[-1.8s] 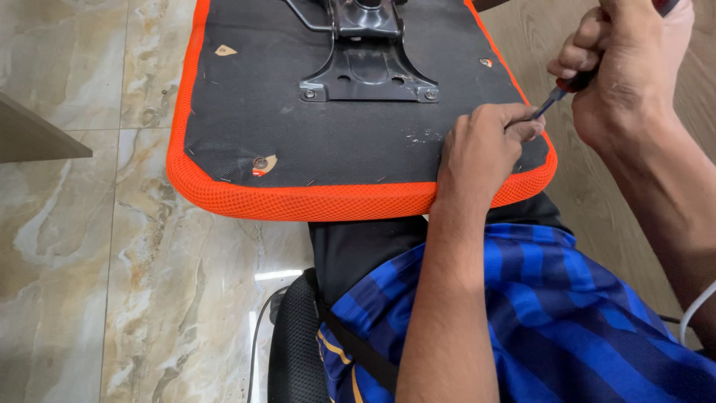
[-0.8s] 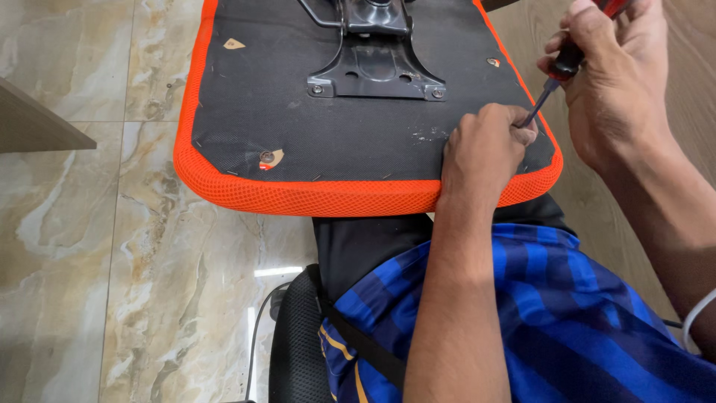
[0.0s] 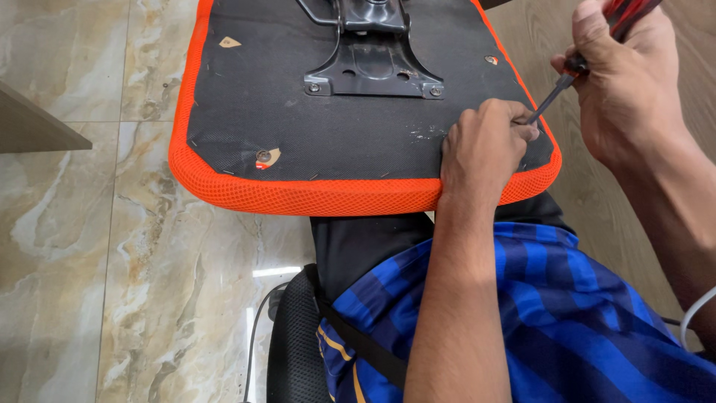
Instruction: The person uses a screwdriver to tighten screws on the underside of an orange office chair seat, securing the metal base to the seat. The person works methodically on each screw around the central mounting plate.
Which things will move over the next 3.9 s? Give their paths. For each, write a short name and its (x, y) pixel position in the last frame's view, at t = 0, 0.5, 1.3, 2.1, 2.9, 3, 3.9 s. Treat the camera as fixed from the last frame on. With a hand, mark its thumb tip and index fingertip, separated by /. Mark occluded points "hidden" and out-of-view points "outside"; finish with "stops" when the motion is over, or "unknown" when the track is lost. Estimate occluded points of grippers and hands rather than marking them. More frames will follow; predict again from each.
red and black screwdriver: (578, 64) (562, 60) (574, 67) (571, 65) (571, 61) (569, 60) (586, 41)
left hand: (531, 125)/(530, 116) (537, 121)/(534, 118) (540, 125)/(533, 119) (549, 125)/(530, 113) (555, 121)/(530, 118) (553, 108)/(542, 103) (539, 124)/(531, 114)
right hand: (588, 10)/(593, 26) (597, 23)/(585, 8) (592, 42)/(595, 38) (578, 42)/(595, 5) (581, 41)/(594, 23) (585, 36)/(583, 22) (574, 47)/(594, 23)

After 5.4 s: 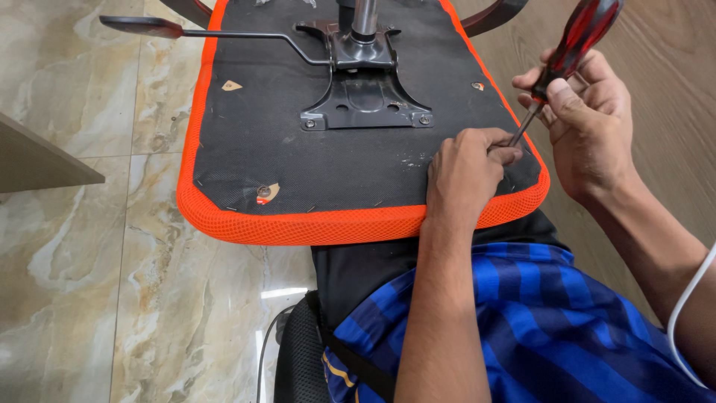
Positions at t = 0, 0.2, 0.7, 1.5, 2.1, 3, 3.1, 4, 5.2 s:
red and black screwdriver: (554, 75) (551, 77) (546, 86) (492, 64) (488, 67) (492, 66) stops
left hand: (520, 147)/(517, 139) (520, 155)/(510, 147) (521, 151)/(513, 140) (475, 109)/(479, 103) (477, 113)/(478, 112) (478, 112)/(480, 115) (479, 113)/(481, 114) (479, 114)/(479, 117) (479, 114)/(478, 121)
right hand: (554, 88)/(554, 60) (539, 84)/(549, 48) (527, 94)/(532, 68) (494, 169)/(487, 166) (499, 184)/(508, 168) (488, 190)/(493, 162) (499, 179)/(508, 172) (482, 189)/(477, 153) (492, 180)/(499, 166)

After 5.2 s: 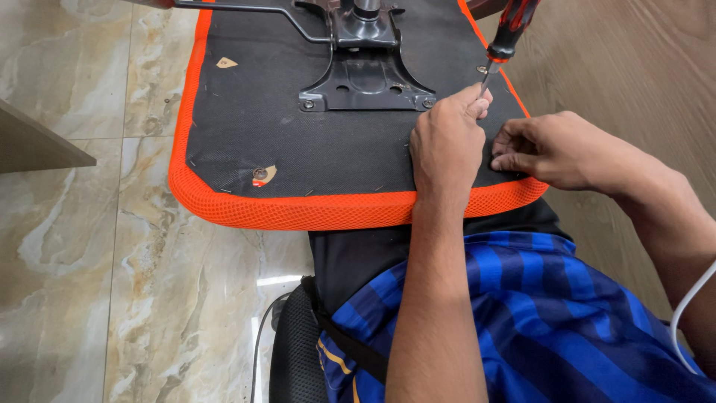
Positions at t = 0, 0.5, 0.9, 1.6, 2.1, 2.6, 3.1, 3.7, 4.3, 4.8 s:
right hand: (496, 164)/(503, 150) (496, 165)/(512, 158) (493, 171)/(497, 145) (498, 164)/(511, 156) (495, 166)/(512, 155) (502, 167)/(490, 142) (510, 164)/(498, 157) (509, 162)/(493, 150) (497, 166)/(505, 151) (508, 162)/(489, 148)

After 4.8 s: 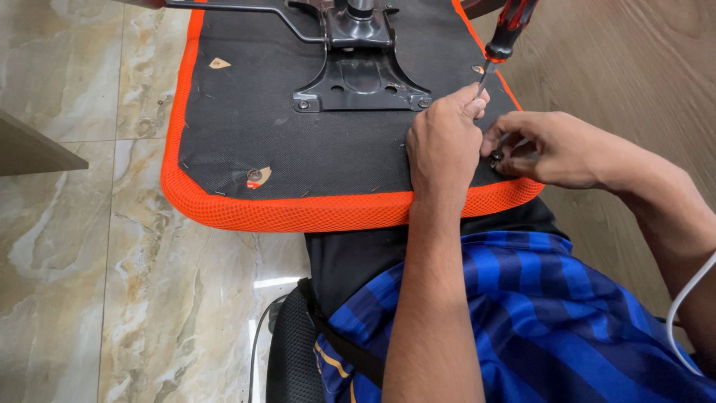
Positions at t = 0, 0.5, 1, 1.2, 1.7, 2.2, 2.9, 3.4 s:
right hand: (504, 161)/(485, 148) (503, 161)/(489, 151) (493, 161)/(502, 151) (504, 160)/(490, 150) (488, 163)/(507, 155) (491, 171)/(495, 140) (494, 170)/(506, 146) (498, 165)/(487, 144)

